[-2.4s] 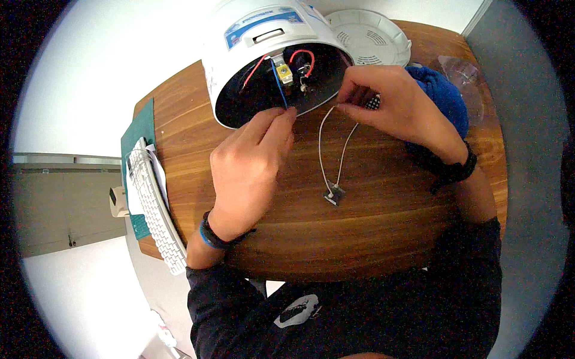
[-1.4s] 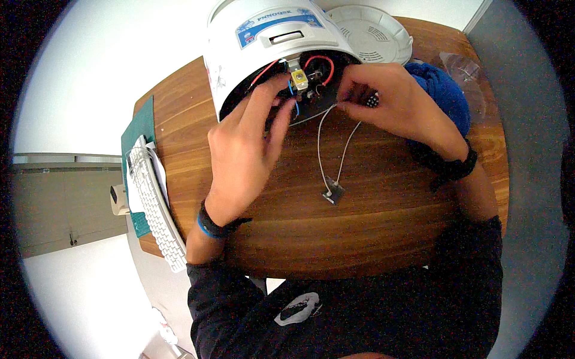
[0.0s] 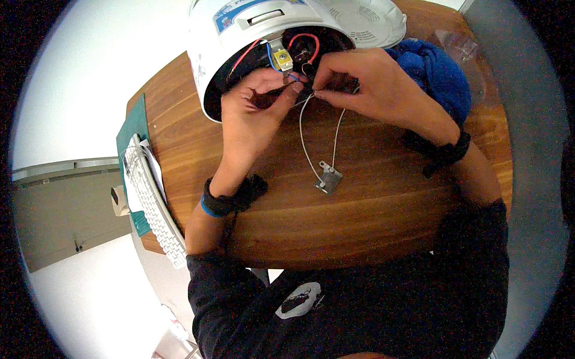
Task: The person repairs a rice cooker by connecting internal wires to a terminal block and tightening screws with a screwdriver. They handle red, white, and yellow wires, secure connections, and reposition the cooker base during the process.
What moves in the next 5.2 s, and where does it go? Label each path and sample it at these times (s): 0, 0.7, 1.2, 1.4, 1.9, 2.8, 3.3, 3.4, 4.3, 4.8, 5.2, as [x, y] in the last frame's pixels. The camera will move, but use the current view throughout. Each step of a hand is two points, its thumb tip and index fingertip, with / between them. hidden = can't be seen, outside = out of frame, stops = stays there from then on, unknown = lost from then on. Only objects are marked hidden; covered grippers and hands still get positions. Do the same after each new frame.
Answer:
small metal plate with white wires: [329, 180] [322, 179] [317, 177] [318, 176] [315, 177] [317, 174] [314, 170] [314, 171] [317, 174] stops
blue wire: [274, 66] [282, 65] [285, 67] [285, 64] [282, 64] [283, 63] [285, 60] [292, 60] [299, 58] stops
left hand: [295, 89]/[292, 81] [305, 90]/[301, 81] [308, 92]/[302, 82] [309, 91]/[307, 85] [309, 94]/[306, 87] [314, 96]/[308, 83] [310, 95]/[298, 76] [311, 98]/[301, 77] [320, 101]/[317, 73] stops
right hand: [324, 96]/[324, 82] [326, 93]/[324, 82] [325, 92]/[324, 80] [328, 88]/[325, 74] [322, 88]/[319, 74] [326, 87]/[323, 76] [330, 84]/[331, 69] [331, 83]/[332, 69] [327, 90]/[327, 77] [326, 94]/[326, 82] [326, 96]/[323, 82]

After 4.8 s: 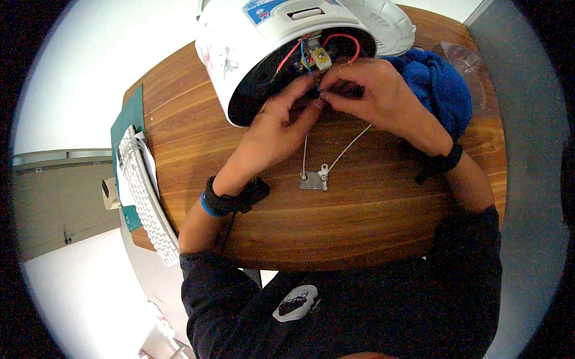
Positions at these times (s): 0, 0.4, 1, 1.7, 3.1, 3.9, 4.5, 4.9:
small metal plate with white wires: [314, 180] [313, 181] [309, 174] [306, 172] [316, 177] [313, 169] [318, 160] [319, 160]
blue wire: [305, 62] [306, 63] [299, 62] [298, 63] [293, 62] [287, 61] [286, 59] [284, 57]
long red wire: [287, 57] [287, 57] [287, 57] [274, 56] [338, 94] [346, 97] stops
left hand: [320, 106]/[319, 78] [319, 108]/[319, 80] [317, 108]/[314, 81] [283, 82]/[290, 79] [335, 149]/[329, 143] [331, 149]/[304, 81] [320, 133]/[308, 70] [316, 137]/[303, 72]
right hand: [329, 99]/[330, 86] [329, 100]/[327, 86] [336, 92]/[331, 77] [339, 101]/[332, 79] [331, 93]/[329, 80] [338, 81]/[330, 64] [340, 76]/[335, 64] [337, 80]/[335, 66]

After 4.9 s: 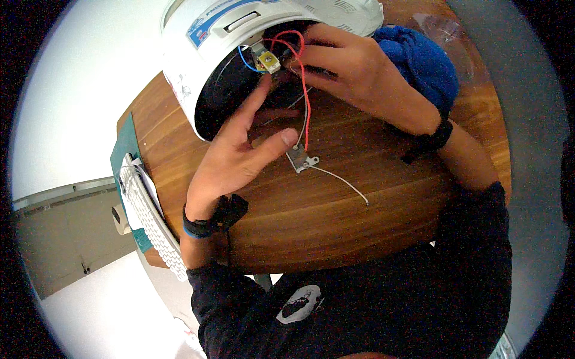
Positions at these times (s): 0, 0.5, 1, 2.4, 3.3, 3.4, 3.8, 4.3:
white rice cooker: [241, 48] [239, 47] [239, 48] [242, 49] [244, 55] [243, 55] [244, 56] [251, 61]
small metal plate with white wires: [300, 159] [299, 158] [298, 160] [298, 143] [299, 141] [299, 141] [300, 142] [298, 149]
blue wire: [246, 64] [242, 64] [246, 65] [253, 62] [253, 70] [252, 70] [252, 71] [262, 80]
left hand: [293, 136]/[270, 74] [276, 120]/[250, 77] [291, 121]/[252, 73] [297, 101]/[287, 67] [302, 110]/[287, 79] [301, 111]/[286, 79] [303, 112]/[286, 82] [303, 115]/[289, 78]
right hand: [305, 74]/[299, 61] [301, 72]/[292, 59] [300, 74]/[292, 61] [314, 70]/[301, 61] [314, 71]/[299, 62] [313, 72]/[298, 62] [312, 76]/[295, 62] [320, 78]/[301, 67]

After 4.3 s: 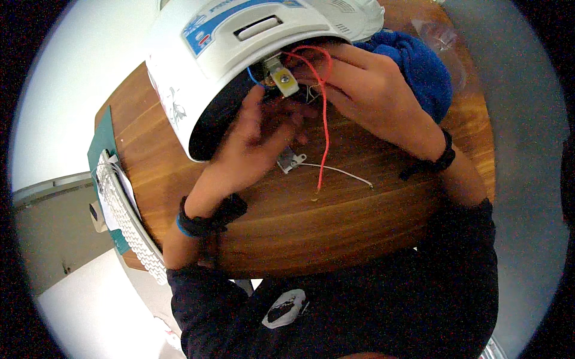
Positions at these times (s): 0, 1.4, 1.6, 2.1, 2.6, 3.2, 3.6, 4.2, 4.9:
left hand: [295, 121]/[283, 78] [303, 138]/[282, 86] [303, 140]/[284, 87] [305, 142]/[286, 92] [298, 114]/[288, 93] [296, 93]/[292, 89] [295, 90]/[290, 86] [293, 93]/[292, 87] [294, 92]/[295, 89]
right hand: [320, 83]/[300, 68] [327, 91]/[313, 78] [326, 93]/[311, 78] [324, 91]/[309, 75] [323, 91]/[310, 74] [325, 92]/[311, 70] [329, 95]/[316, 78] stops

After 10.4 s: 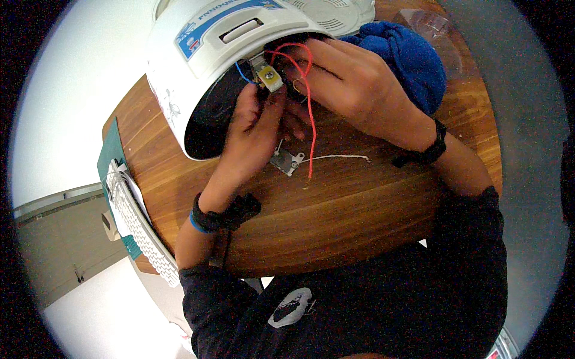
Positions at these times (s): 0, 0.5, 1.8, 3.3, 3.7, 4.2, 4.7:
blue cloth: [408, 61] [408, 61] [408, 61] [408, 61] [408, 61] [395, 72] [426, 84]
left hand: [281, 92]/[287, 89] [279, 94]/[292, 91] [282, 88]/[290, 86] [283, 91]/[287, 85] [275, 88]/[281, 84] [268, 84]/[277, 83] [266, 80]/[277, 82]
right hand: [309, 86]/[297, 71] [310, 87]/[297, 71] [309, 86]/[299, 72] [313, 90]/[302, 74] [312, 92]/[301, 73] [387, 87]/[372, 66] [394, 88]/[384, 67]

